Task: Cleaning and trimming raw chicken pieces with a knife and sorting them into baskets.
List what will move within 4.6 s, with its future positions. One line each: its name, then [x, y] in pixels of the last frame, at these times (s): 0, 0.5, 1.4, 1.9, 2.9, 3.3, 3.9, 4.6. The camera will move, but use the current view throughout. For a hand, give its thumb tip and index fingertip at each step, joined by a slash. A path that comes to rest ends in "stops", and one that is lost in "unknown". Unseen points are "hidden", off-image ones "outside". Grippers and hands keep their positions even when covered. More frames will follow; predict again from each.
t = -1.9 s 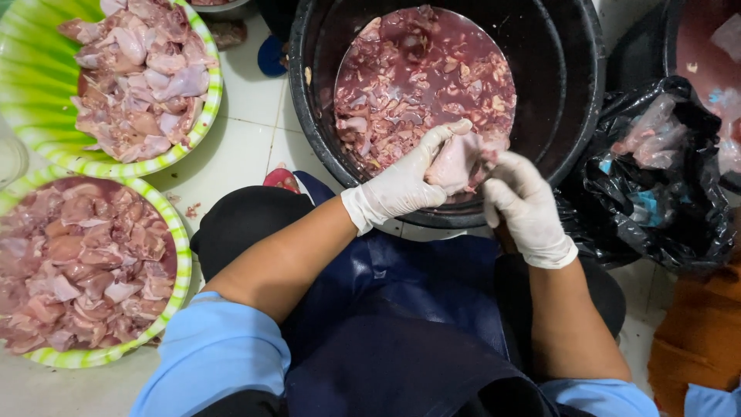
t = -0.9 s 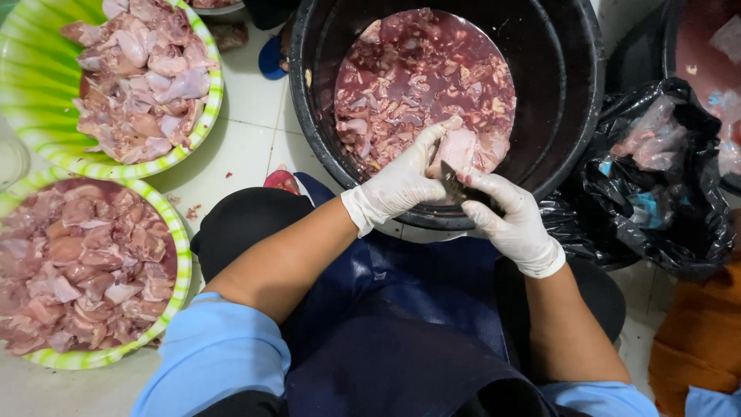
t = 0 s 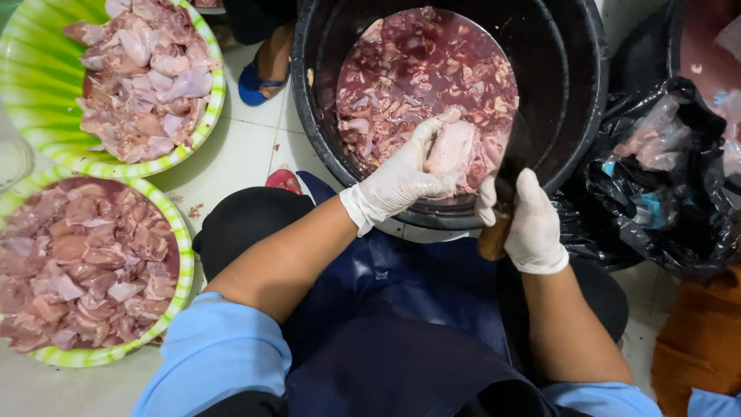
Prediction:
wooden-handled knife: [507, 185] [466, 186] [460, 187] [462, 187] [499, 208] [497, 211] [502, 206] [497, 220]
left hand: [461, 191]/[454, 115] [450, 189]/[456, 114] [458, 198]/[450, 126] [463, 192]/[456, 117] [459, 195]/[457, 118] [449, 192]/[463, 122] [446, 193]/[477, 128] [463, 183]/[465, 123]
right hand: [530, 174]/[483, 183] [464, 198]/[473, 164] [463, 208]/[473, 172] [465, 204]/[466, 173] [504, 188]/[503, 154] [493, 176]/[492, 140] [501, 175]/[508, 127] [474, 197]/[506, 131]

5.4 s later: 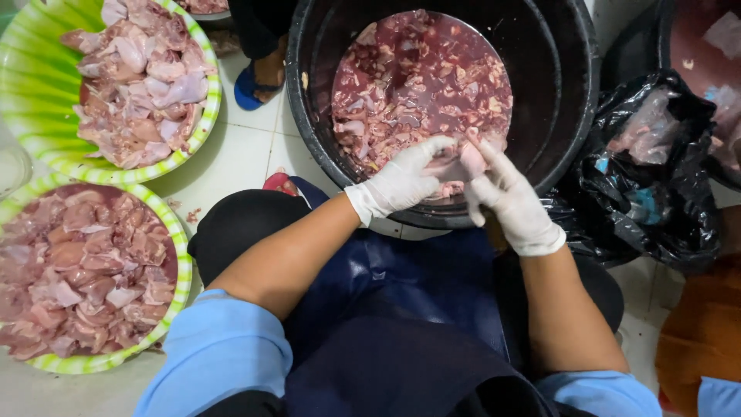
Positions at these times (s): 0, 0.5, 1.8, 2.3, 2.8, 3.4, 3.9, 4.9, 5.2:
wooden-handled knife: [489, 215] [481, 218] [447, 176] [523, 177] [531, 117] [477, 118] [483, 136] [520, 150] [554, 143]
chicken piece with pale skin: [461, 162] [455, 148] [453, 136] [438, 117] [284, 91] [332, 108] [419, 154] [69, 286] [41, 311]
left hand: [445, 184]/[467, 142] [468, 179]/[469, 126] [445, 180]/[456, 122] [429, 110]/[452, 101] [275, 67]/[315, 87] [329, 123]/[344, 85] [413, 124]/[405, 153] [78, 289]/[53, 290] [49, 233]/[37, 241]
right hand: [470, 180]/[473, 134] [455, 183]/[476, 127] [448, 185]/[459, 144] [546, 131]/[540, 126] [546, 89]/[525, 81] [481, 99]/[465, 100] [439, 156]/[454, 126] [500, 130]/[503, 126] [543, 113]/[537, 112]

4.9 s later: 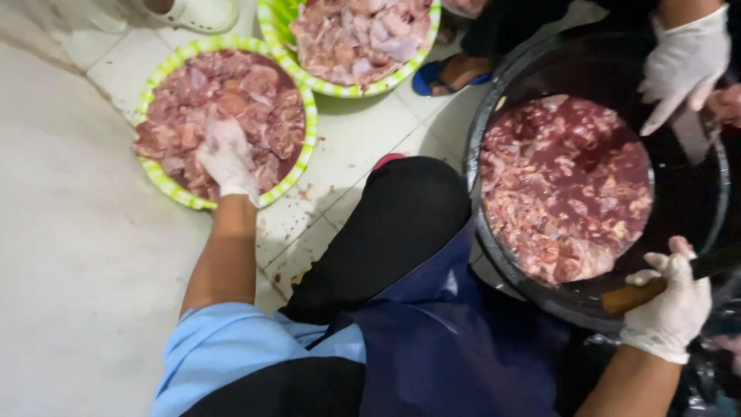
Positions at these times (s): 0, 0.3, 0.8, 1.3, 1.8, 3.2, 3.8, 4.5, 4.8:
wooden-handled knife: [683, 276] [730, 290] outside outside outside [671, 231] [604, 247] [665, 249] [681, 249]
chicken piece with pale skin: [226, 130] [193, 132] stops
pink skinless chicken piece: hidden hidden hidden hidden hidden [628, 163] [631, 172] [625, 224] [650, 228]
left hand: [228, 136]/[213, 124] [245, 83]/[232, 83] [553, 181]/[554, 173] [535, 232]/[546, 231] [531, 259]/[528, 252] [621, 196]/[648, 157] [633, 210]/[656, 157] [603, 236]/[626, 217] [637, 237]/[658, 219]
right hand: [678, 247]/[678, 246] outside/[727, 255] outside outside outside [638, 220]/[646, 218] [624, 231]/[629, 208] [635, 235]/[642, 236] [664, 240]/[652, 246]

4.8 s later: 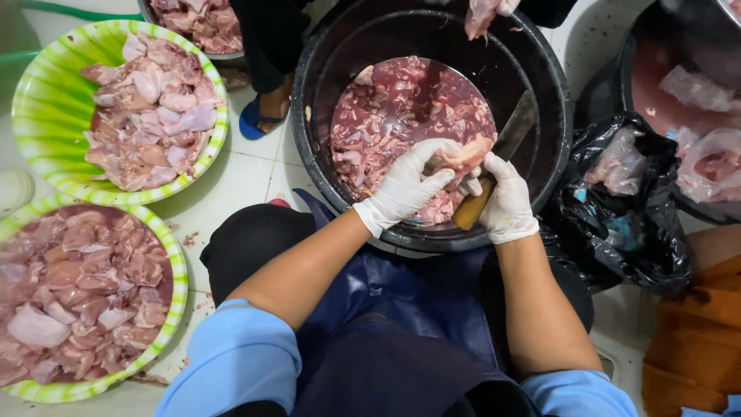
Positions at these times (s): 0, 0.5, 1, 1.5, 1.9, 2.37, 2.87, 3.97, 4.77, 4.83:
wooden-handled knife: [498, 156] [529, 157] [534, 154] [504, 162] [513, 171] [588, 175] [617, 175] [600, 155] [534, 168] [515, 168]
pink skinless chicken piece: [465, 156] [500, 155] [501, 184] [393, 142] [64, 184] hidden hidden hidden hidden hidden
left hand: [458, 172]/[460, 150] [424, 170]/[420, 146] [451, 170]/[469, 158] [392, 143]/[398, 148] [71, 186]/[52, 171] [85, 192]/[83, 190] [427, 182]/[423, 175] [442, 190]/[447, 192] [437, 189]/[462, 166] [442, 196]/[466, 165]
right hand: [483, 157]/[480, 167] [524, 146]/[514, 157] [515, 158]/[510, 162] [494, 141]/[489, 140] [515, 148]/[507, 146] [622, 163]/[596, 154] [660, 165]/[625, 150] [632, 148]/[594, 133] [548, 142]/[516, 139] [515, 141]/[493, 143]

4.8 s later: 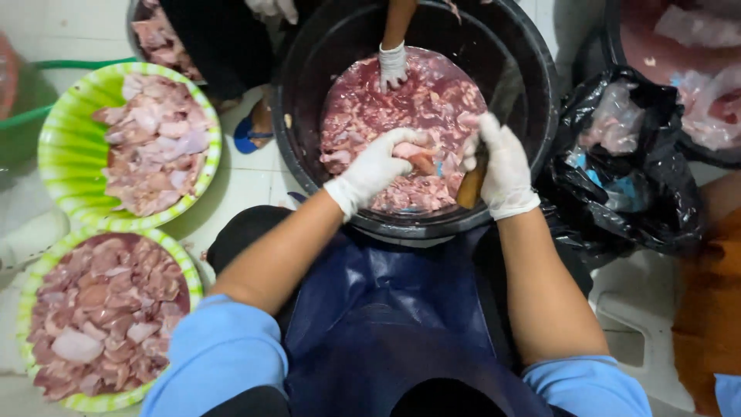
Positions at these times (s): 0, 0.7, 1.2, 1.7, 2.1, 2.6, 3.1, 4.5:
wooden-handled knife: [486, 139] [450, 142] [447, 142] [414, 166] [440, 146] [452, 150] [425, 153] [443, 143]
pink fatty chicken piece: [417, 156] [407, 138] [404, 149] [393, 147] [405, 149] [403, 144] [395, 143] [389, 134]
left hand: [421, 178]/[440, 144] [390, 134]/[397, 120] [409, 173]/[397, 120] [399, 167]/[392, 131] [394, 170]/[393, 131] [410, 166]/[394, 133] [404, 159]/[387, 135] [374, 142]/[377, 120]
right hand: [480, 112]/[462, 118] [422, 151]/[427, 149] [436, 133]/[431, 138] [409, 152]/[404, 125] [448, 126]/[430, 134] [463, 123]/[440, 140] [425, 148]/[421, 153] [443, 116]/[431, 112]

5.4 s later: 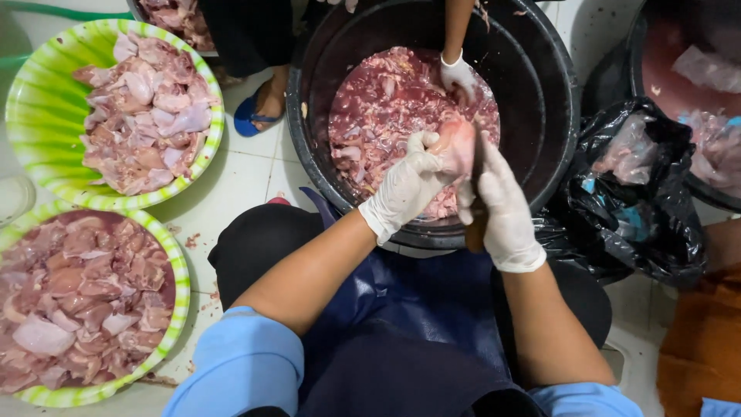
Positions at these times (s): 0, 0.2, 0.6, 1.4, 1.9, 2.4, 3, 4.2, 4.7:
wooden-handled knife: [477, 185] [456, 192] [490, 181] [462, 195] [466, 182] [498, 166] [490, 175] hidden hidden
pink fatty chicken piece: [456, 146] [458, 142] [461, 147] [437, 141] [457, 159] [469, 153] [447, 147] [174, 161] [51, 278]
left hand: [443, 167]/[439, 139] [444, 171]/[438, 140] [445, 171]/[436, 142] [422, 131]/[421, 138] [453, 172]/[457, 137] [459, 168]/[448, 126] [454, 155]/[442, 137] [157, 165]/[145, 155] outside
right hand: [482, 174]/[475, 141] [456, 183]/[483, 138] [496, 163]/[484, 138] [460, 164]/[459, 139] [473, 157]/[452, 171] [467, 179]/[477, 140] [472, 167]/[478, 138] unknown

